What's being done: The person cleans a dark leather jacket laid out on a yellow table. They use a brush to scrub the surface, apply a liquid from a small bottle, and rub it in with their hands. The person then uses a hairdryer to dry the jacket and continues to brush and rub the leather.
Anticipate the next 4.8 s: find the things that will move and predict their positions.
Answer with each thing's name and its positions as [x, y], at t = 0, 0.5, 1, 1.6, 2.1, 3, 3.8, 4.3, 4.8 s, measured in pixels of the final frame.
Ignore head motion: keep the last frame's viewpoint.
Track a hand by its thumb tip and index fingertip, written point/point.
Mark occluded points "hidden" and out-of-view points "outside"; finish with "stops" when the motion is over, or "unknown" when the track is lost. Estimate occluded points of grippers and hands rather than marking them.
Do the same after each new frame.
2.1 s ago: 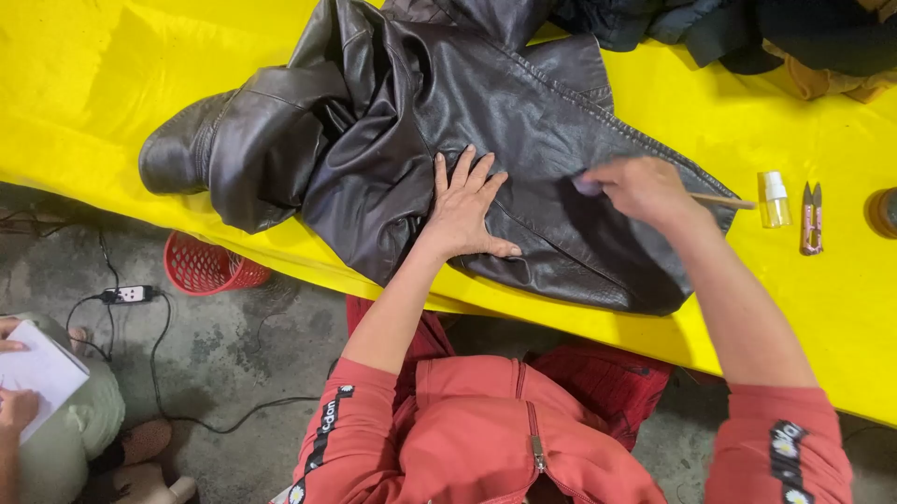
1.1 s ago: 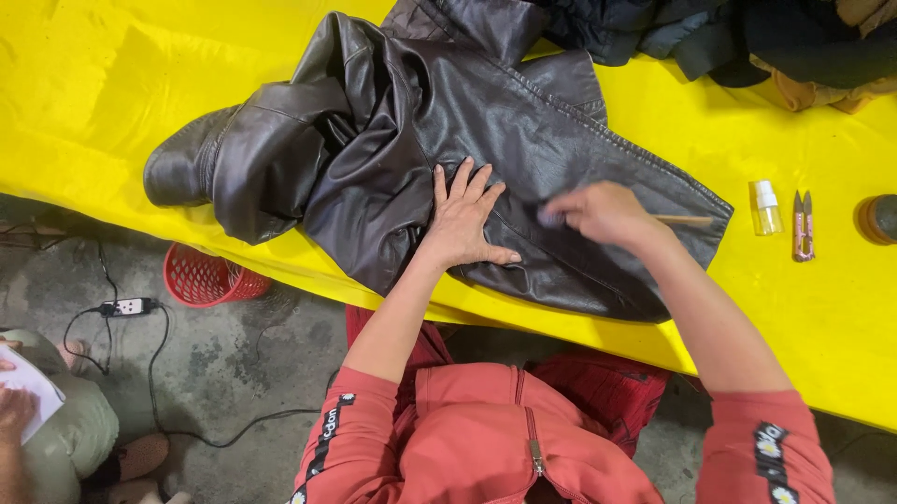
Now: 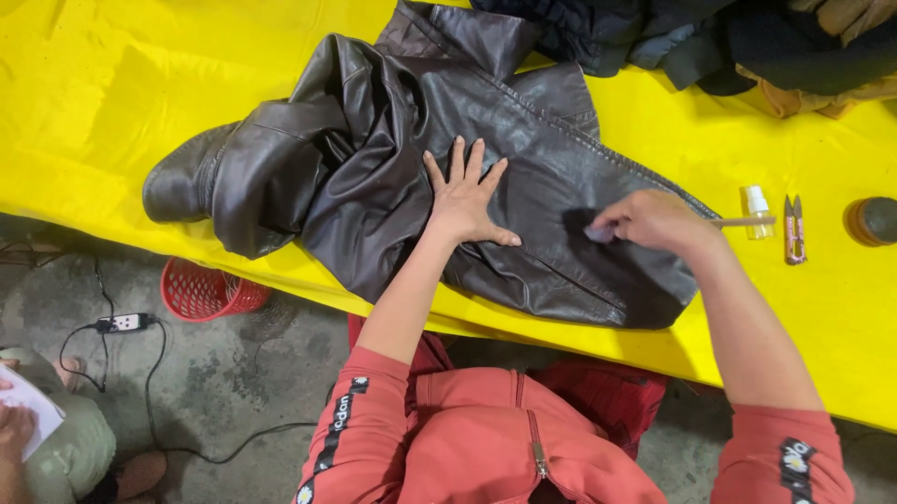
wooden-handled brush: [680, 227] [603, 208] [630, 203] [608, 157] [663, 155] [683, 209] [609, 176] [600, 146] [668, 170]
right hand: [616, 234]/[594, 225] [545, 209]/[527, 203] [571, 199]/[553, 185] [561, 138]/[546, 127] [607, 141]/[587, 137] [617, 205]/[597, 195] [556, 167]/[538, 162] [553, 131]/[534, 123] [614, 159]/[591, 157]

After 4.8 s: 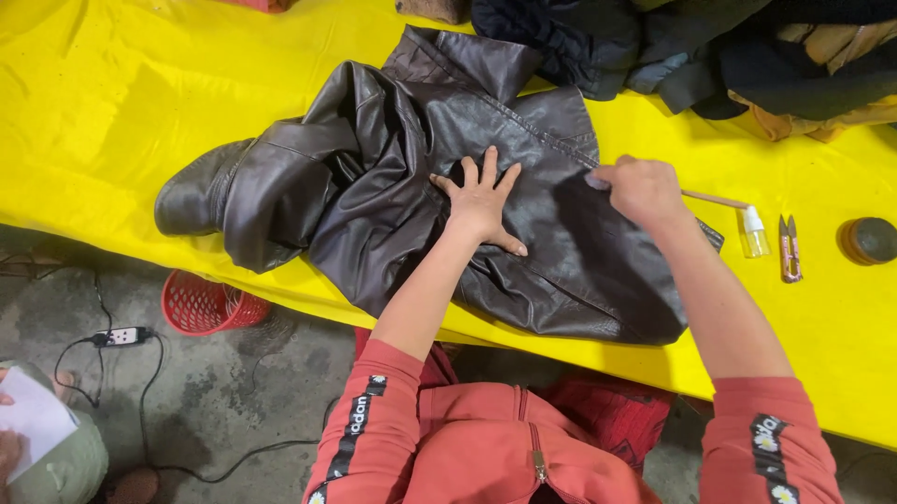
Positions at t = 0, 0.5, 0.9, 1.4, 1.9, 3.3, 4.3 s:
wooden-handled brush: [667, 192] [690, 223] [662, 215] [609, 206] [590, 228] [666, 265] [618, 247]
left hand: [522, 256]/[516, 168] [522, 257]/[518, 170] [523, 257]/[518, 170] [524, 258]/[517, 168] [517, 256]/[515, 168] [525, 258]/[517, 169] [511, 205]/[512, 161]
right hand: [615, 180]/[592, 178] [628, 214]/[607, 205] [605, 198]/[586, 186] [557, 187]/[544, 173] [537, 229]/[518, 220] [608, 255]/[588, 239] [569, 226]/[553, 212]

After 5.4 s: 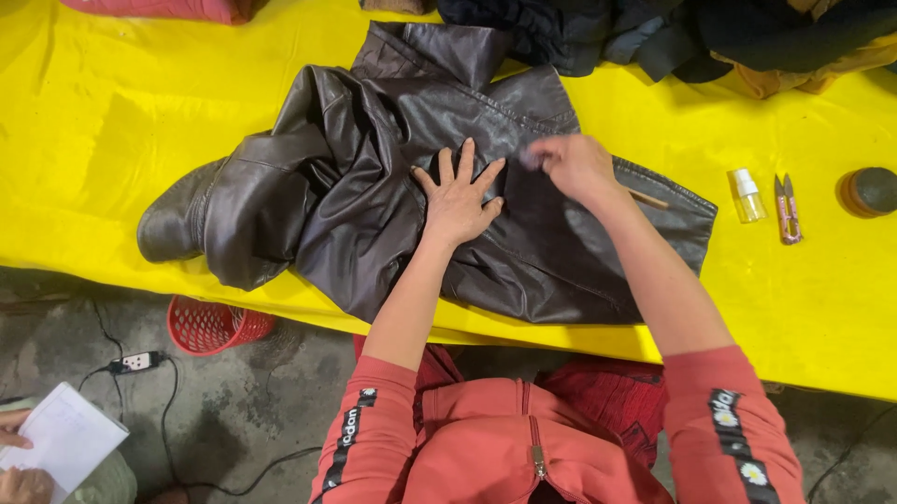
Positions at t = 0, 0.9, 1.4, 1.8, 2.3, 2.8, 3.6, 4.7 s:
wooden-handled brush: [594, 181] [723, 173] [761, 210] [735, 252] [699, 273] [655, 241] [608, 241] [584, 236]
right hand: [544, 162]/[528, 149] [664, 169]/[641, 171] [684, 191]/[666, 193] [670, 253]/[644, 244] [634, 268]/[608, 255] [599, 225]/[581, 210] [553, 240]/[531, 233] [531, 244]/[507, 243]

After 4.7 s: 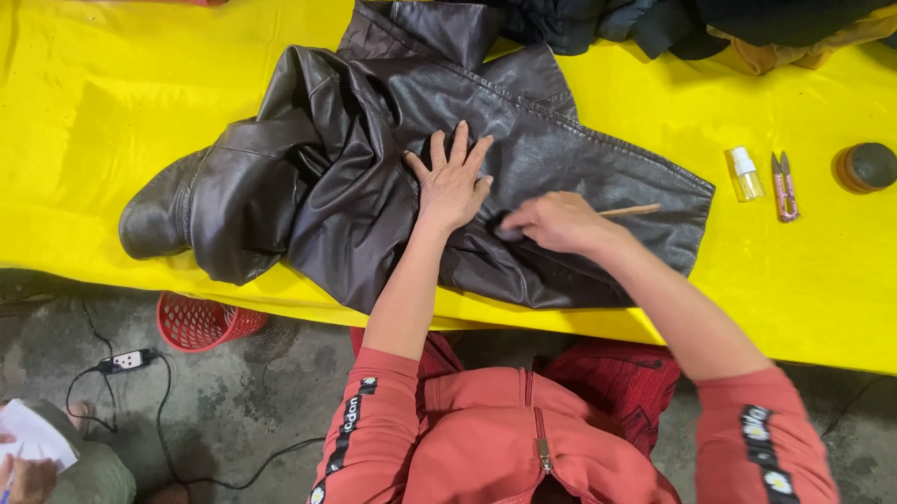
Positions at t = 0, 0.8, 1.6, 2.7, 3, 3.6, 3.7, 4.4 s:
wooden-handled brush: [579, 218] [629, 191] [579, 171] [667, 145] [681, 151] [633, 175] [664, 188] [867, 190]
left hand: [486, 180]/[487, 141] [499, 189]/[490, 139] [498, 200]/[487, 140] [502, 199]/[486, 137] stops
right hand: [526, 228]/[501, 228] [569, 184]/[548, 171] [526, 164]/[509, 152] [614, 136]/[592, 135] [629, 140]/[601, 141] [577, 162]/[558, 165] [603, 187]/[591, 196] [846, 176]/[851, 146]

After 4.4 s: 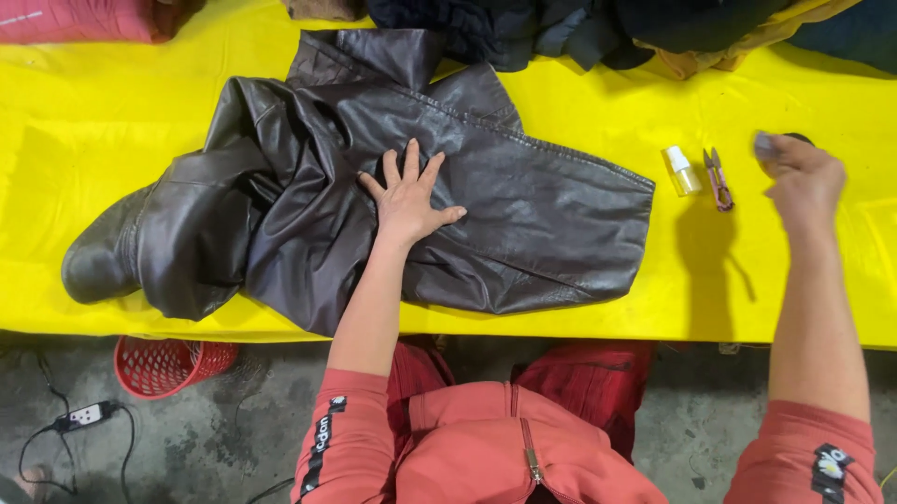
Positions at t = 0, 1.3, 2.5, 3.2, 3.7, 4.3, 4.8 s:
wooden-handled brush: [788, 179] [574, 184] [534, 143] [607, 172] [590, 210] [541, 183] [520, 206]
left hand: [462, 208]/[441, 155] [467, 220]/[443, 154] [464, 222]/[429, 145] [464, 220]/[429, 145] [464, 221]/[430, 147] [424, 182]/[427, 149] [420, 182]/[429, 149]
right hand: [769, 167]/[769, 141] [527, 165]/[513, 155] [486, 133]/[468, 124] [559, 160]/[542, 147] [536, 205]/[519, 198] [493, 173]/[475, 162] [466, 203]/[447, 199]

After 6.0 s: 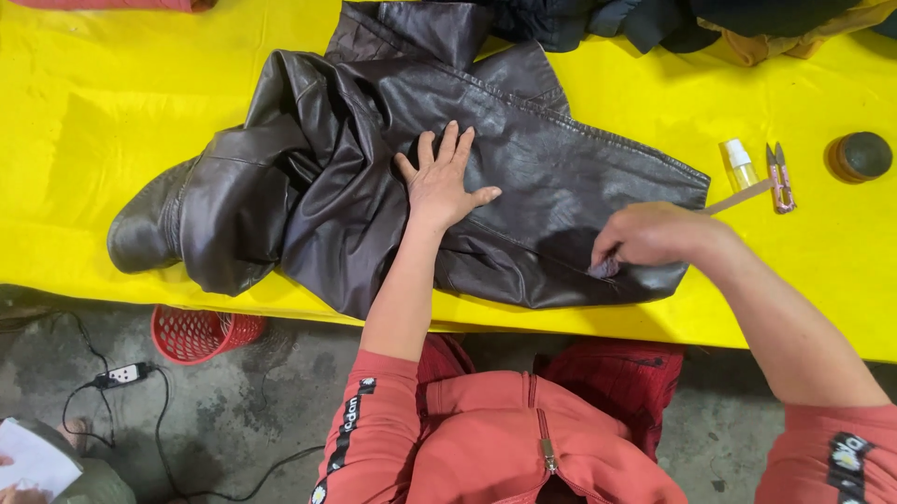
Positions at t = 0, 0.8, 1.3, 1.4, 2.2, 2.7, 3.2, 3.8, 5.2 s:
wooden-handled brush: [681, 221] [670, 243] [704, 243] [708, 208] [625, 198] [584, 160] [604, 133] [699, 170] [890, 179]
right hand: [619, 255]/[594, 269] [602, 244]/[577, 241] [641, 256]/[611, 249] [653, 190]/[631, 179] [565, 197]/[543, 188] [535, 137]/[518, 125] [552, 122]/[533, 117] [644, 157]/[617, 147] [892, 165]/[881, 143]

